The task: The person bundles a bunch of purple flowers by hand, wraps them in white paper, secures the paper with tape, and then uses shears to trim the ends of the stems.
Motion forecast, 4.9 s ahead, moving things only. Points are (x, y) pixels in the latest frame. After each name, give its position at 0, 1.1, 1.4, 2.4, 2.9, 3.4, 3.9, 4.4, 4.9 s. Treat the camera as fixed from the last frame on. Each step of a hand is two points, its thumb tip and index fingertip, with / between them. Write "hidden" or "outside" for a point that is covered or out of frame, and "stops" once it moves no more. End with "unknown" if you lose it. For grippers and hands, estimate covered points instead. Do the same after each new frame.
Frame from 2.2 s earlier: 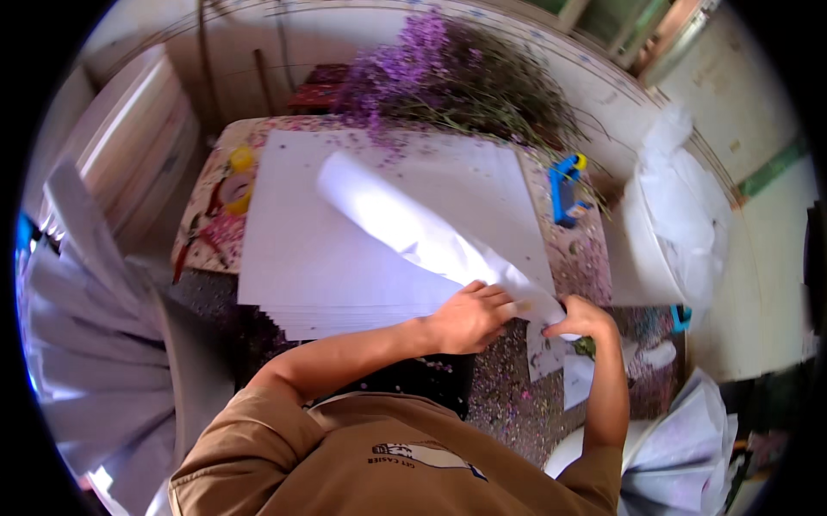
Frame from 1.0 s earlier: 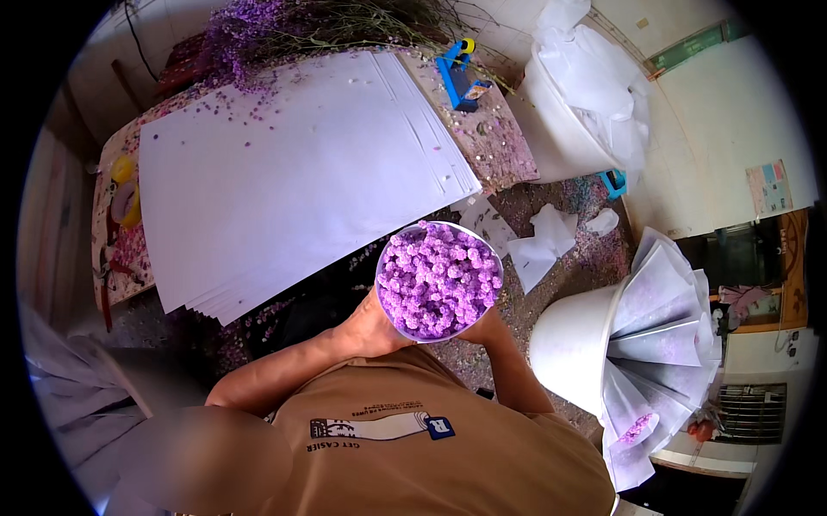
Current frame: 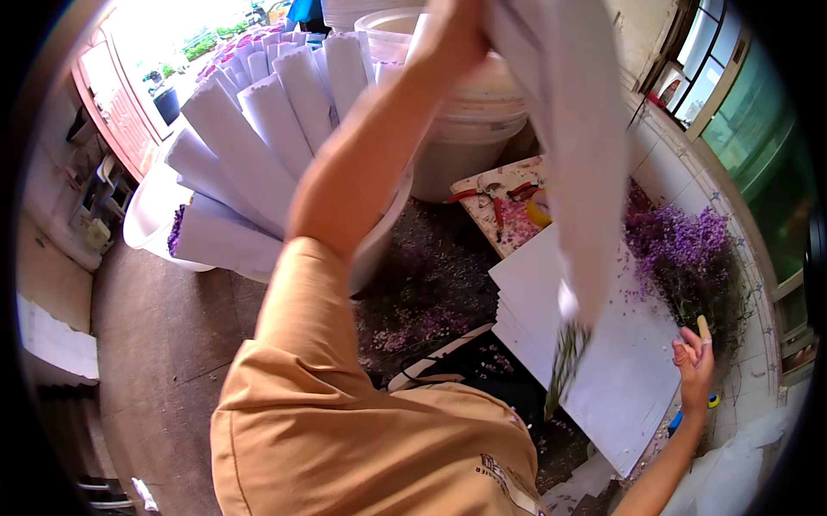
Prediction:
bunch of pink-purple flowers with long stems: hidden hidden hidden hidden hidden (734, 493) (637, 390) (606, 372) (615, 346)
translucent white wrapping sleeve: hidden hidden hidden hidden hidden (738, 493) (631, 343) (595, 328) (609, 352)
left hand: outside (260, 178)/(239, 169) (462, 213)/(471, 185) (622, 320)/(619, 315) (627, 358)/(639, 363) (653, 470)/(673, 463) (630, 296)/(637, 299) (594, 349)/(572, 343) (579, 465)/(579, 462)
right hand: (683, 345)/(698, 321) (605, 391)/(618, 378) (591, 406)/(603, 398) unknown

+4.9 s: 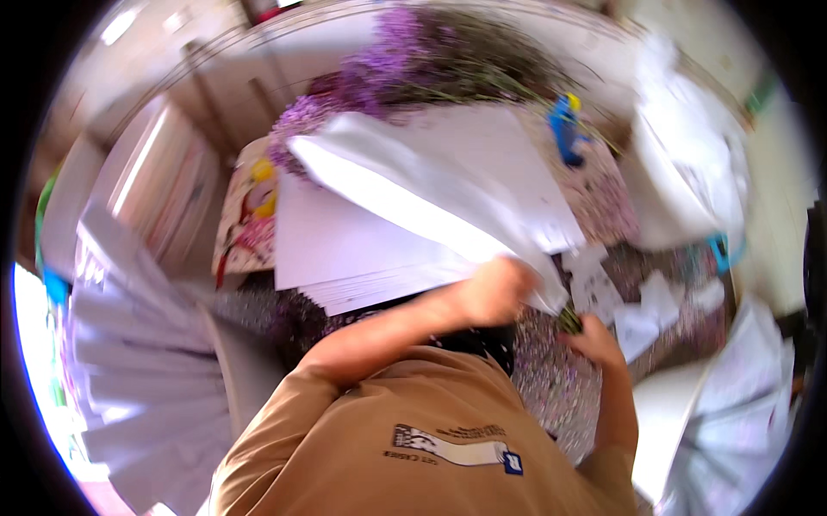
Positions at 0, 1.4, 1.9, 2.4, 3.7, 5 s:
bunch of pink-purple flowers with long stems: (413, 200) (423, 222) (426, 214) (410, 218) (497, 220) (499, 232)
translucent white wrapping sleeve: (433, 200) (743, 339) (738, 74) (692, 127) stops
left hand: (519, 299)/(519, 296) (361, 184)/(350, 157) (319, 188)/(326, 169) (305, 225)/(323, 222) (431, 240)/(434, 222) (452, 334)/(447, 275)
right hand: (563, 342)/(570, 335) (766, 361)/(765, 363) (721, 95)/(733, 101) (382, 152)/(404, 151) (580, 241)/(586, 224) (551, 279)/(554, 239)

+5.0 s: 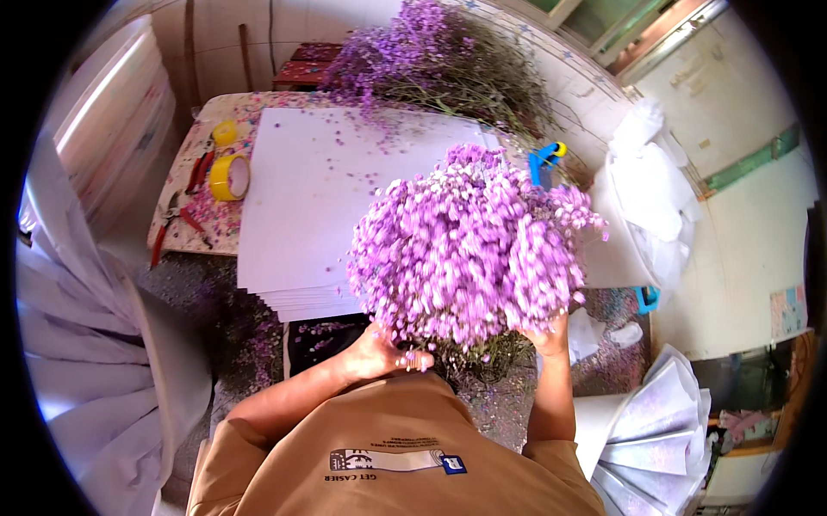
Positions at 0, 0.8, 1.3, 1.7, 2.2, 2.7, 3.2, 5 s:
bunch of pink-purple flowers with long stems: (468, 258) (419, 216) (419, 216) (419, 216) (414, 213) (394, 219) (400, 212) (386, 225)
left hand: (434, 363)/(430, 301) (397, 359)/(411, 329) (425, 334)/(437, 326) (511, 351)/(530, 346) (546, 243)/(548, 242) (573, 267)/(569, 263) (567, 279)/(558, 273) unknown
right hand: (523, 320)/(531, 283) (386, 280)/(366, 231) (511, 323)/(505, 313) (575, 298)/(566, 299) (580, 282)/(575, 280) (593, 289)/(588, 284) (590, 276)/(584, 276) (465, 254)/(481, 228)

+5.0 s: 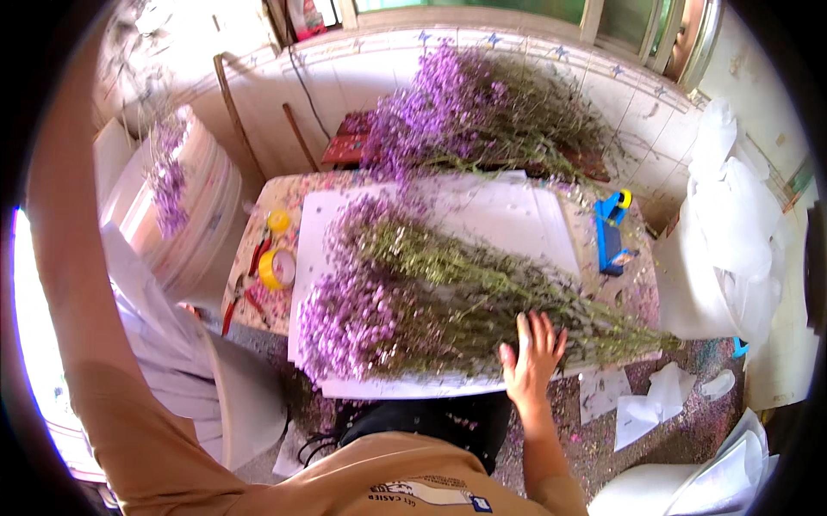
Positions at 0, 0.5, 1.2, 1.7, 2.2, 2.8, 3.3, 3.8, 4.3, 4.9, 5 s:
bunch of pink-purple flowers with long stems: (446, 299) (459, 321) (474, 306) (492, 307) (460, 302) (487, 317) (498, 314) (497, 310) (454, 299) (489, 304) (511, 306)
right hand: (504, 345)/(525, 316) (506, 361)/(532, 328) (513, 374)/(538, 343) (672, 360)/(673, 358) (676, 340)/(672, 327) (667, 349)/(675, 331) (668, 350)/(680, 334) (680, 344)/(692, 326) (681, 339)/(682, 324) (692, 330)/(694, 316) (697, 331)/(700, 318)

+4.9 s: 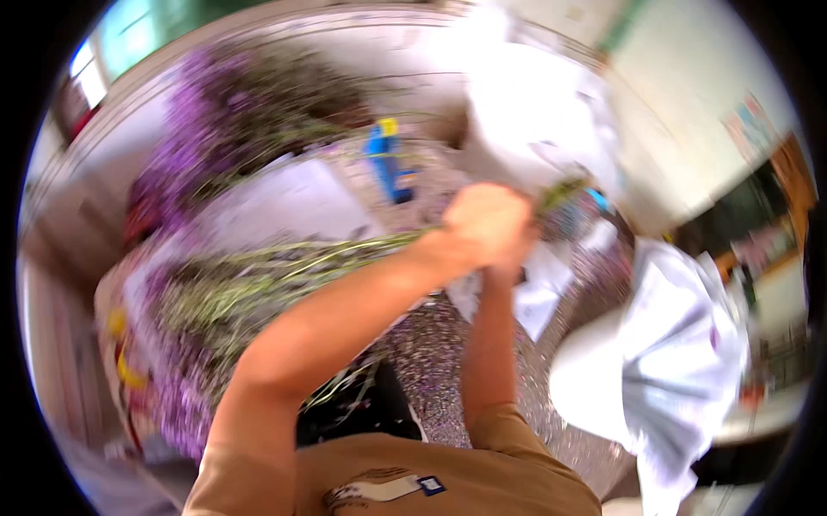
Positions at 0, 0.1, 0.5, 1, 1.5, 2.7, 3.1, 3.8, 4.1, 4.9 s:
bunch of pink-purple flowers with long stems: (304, 297) (323, 287) (363, 289) (373, 285) (362, 302) (348, 295) (288, 292) (358, 293) (257, 303) (235, 371)
left hand: (517, 227)/(511, 212) (523, 220)/(517, 200) (575, 164)/(568, 145) (626, 136)/(622, 149) (602, 114)/(591, 128) (546, 199)/(537, 210) (527, 215)/(519, 205) (589, 248)/(577, 241) (572, 232)/(564, 236) (278, 474)/(296, 459)
right hand: (512, 209)/(507, 196) (516, 207)/(513, 194) (508, 207)/(508, 202) (490, 205)/(495, 198) (488, 206)/(491, 199) (560, 188)/(582, 194) (532, 230)/(531, 216) (654, 183)/(654, 204) (646, 243)/(639, 220) (268, 208)/(274, 208)

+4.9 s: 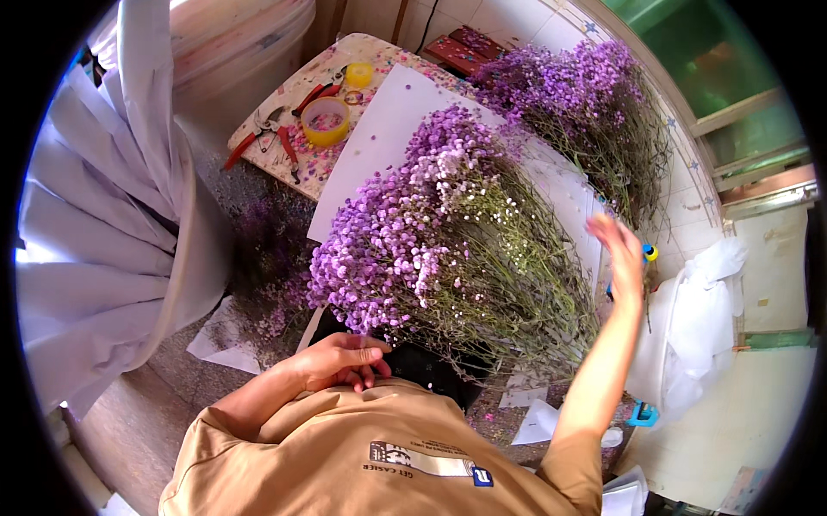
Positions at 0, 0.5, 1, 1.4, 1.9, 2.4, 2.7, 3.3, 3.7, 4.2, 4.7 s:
bunch of pink-purple flowers with long stems: (452, 252) (447, 251) (544, 351) (534, 361) (545, 356) (615, 401) (617, 416) (613, 426) (599, 427) (591, 445) (587, 437)
left hand: (380, 353)/(388, 352) (410, 346)/(408, 308) (486, 365)/(512, 355) (490, 385)/(511, 375) (520, 413)/(539, 394) (467, 287)/(488, 266) (532, 361)/(546, 355) (578, 425)/(598, 435) (586, 459)/(590, 460) (571, 424)/(580, 423) (455, 317)/(473, 277)
right hand: (610, 221)/(598, 217) (502, 235)/(502, 201) (546, 407)/(584, 381) (493, 423)/(549, 384) (486, 402)/(516, 377) (638, 423)/(652, 410) (657, 420)/(670, 405) (633, 424)/(646, 409) (615, 432)/(629, 419) (613, 436)/(626, 424) (617, 446)/(628, 436)

